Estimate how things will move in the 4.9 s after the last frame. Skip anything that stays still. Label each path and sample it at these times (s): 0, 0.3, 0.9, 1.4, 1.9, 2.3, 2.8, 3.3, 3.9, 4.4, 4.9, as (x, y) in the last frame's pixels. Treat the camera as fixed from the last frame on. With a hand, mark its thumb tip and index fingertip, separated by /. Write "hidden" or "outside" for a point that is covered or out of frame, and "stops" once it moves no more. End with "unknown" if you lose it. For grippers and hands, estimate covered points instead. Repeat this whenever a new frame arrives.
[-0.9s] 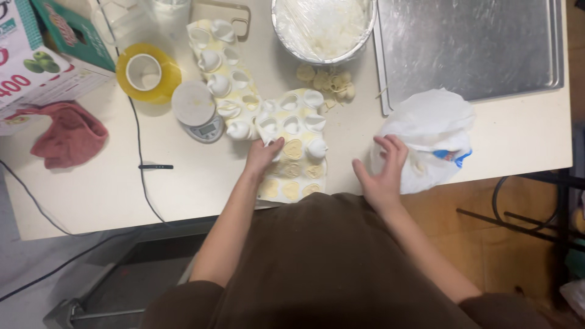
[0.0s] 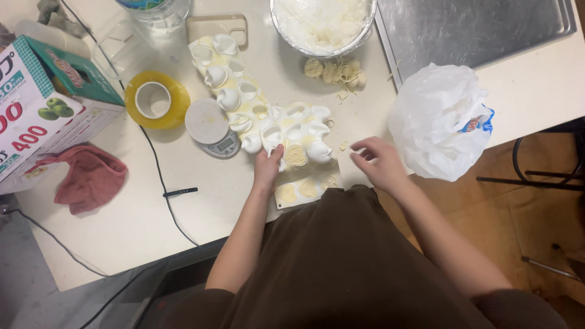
white silicone mold with heart and rose cavities: (298, 152) (297, 151) (297, 153) (298, 150) (307, 151) (315, 152) (303, 165) (297, 168) (300, 146) (301, 141) (304, 141)
cream heart-shaped molded piece: (295, 155) (295, 156) (296, 160) (299, 156) (307, 157) (317, 157) (313, 176) (317, 185) (318, 154) (330, 151) (356, 168)
left hand: (281, 144)/(284, 142) (281, 145)/(284, 144) (282, 151)/(285, 149) (286, 147)/(288, 144) (317, 159)/(314, 152) (324, 163)/(324, 151) (321, 183)/(316, 161) (321, 192)/(316, 169) (305, 151)/(304, 146) (295, 134)/(296, 134) (343, 169)/(353, 169)
right hand: (353, 157)/(352, 149) (343, 144)/(344, 142) (332, 123)/(335, 120) (335, 105)/(337, 106) (316, 149)/(318, 150) (324, 139)/(323, 152) (317, 148)/(320, 159) (309, 152)/(313, 164) (315, 166)/(319, 147) (327, 156)/(335, 144) (357, 174)/(368, 172)

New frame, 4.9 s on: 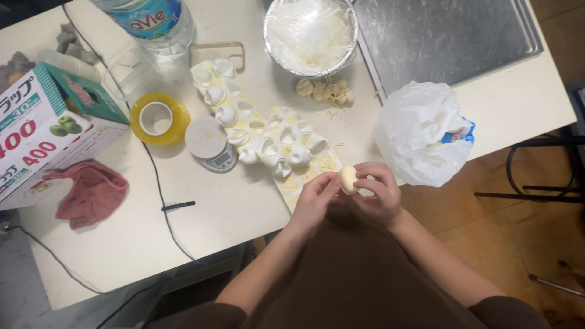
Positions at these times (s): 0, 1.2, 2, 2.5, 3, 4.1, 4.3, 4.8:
cream heart-shaped molded piece: (347, 179) (373, 173) (344, 181) (351, 173) (348, 174) (347, 186) stops
left hand: (335, 181)/(345, 181) (358, 169)/(366, 172) (333, 180)/(337, 182) (325, 174)/(333, 179) (296, 157)/(300, 160) (335, 188)/(336, 182) (333, 188)/(333, 184) (331, 186)/(333, 186)
right hand: (348, 185)/(358, 182) (376, 193)/(386, 180) (340, 193)/(342, 170) (353, 176)/(353, 162) (363, 168)/(345, 169) (355, 190)/(346, 172) (351, 198)/(343, 177) (347, 205)/(348, 185)

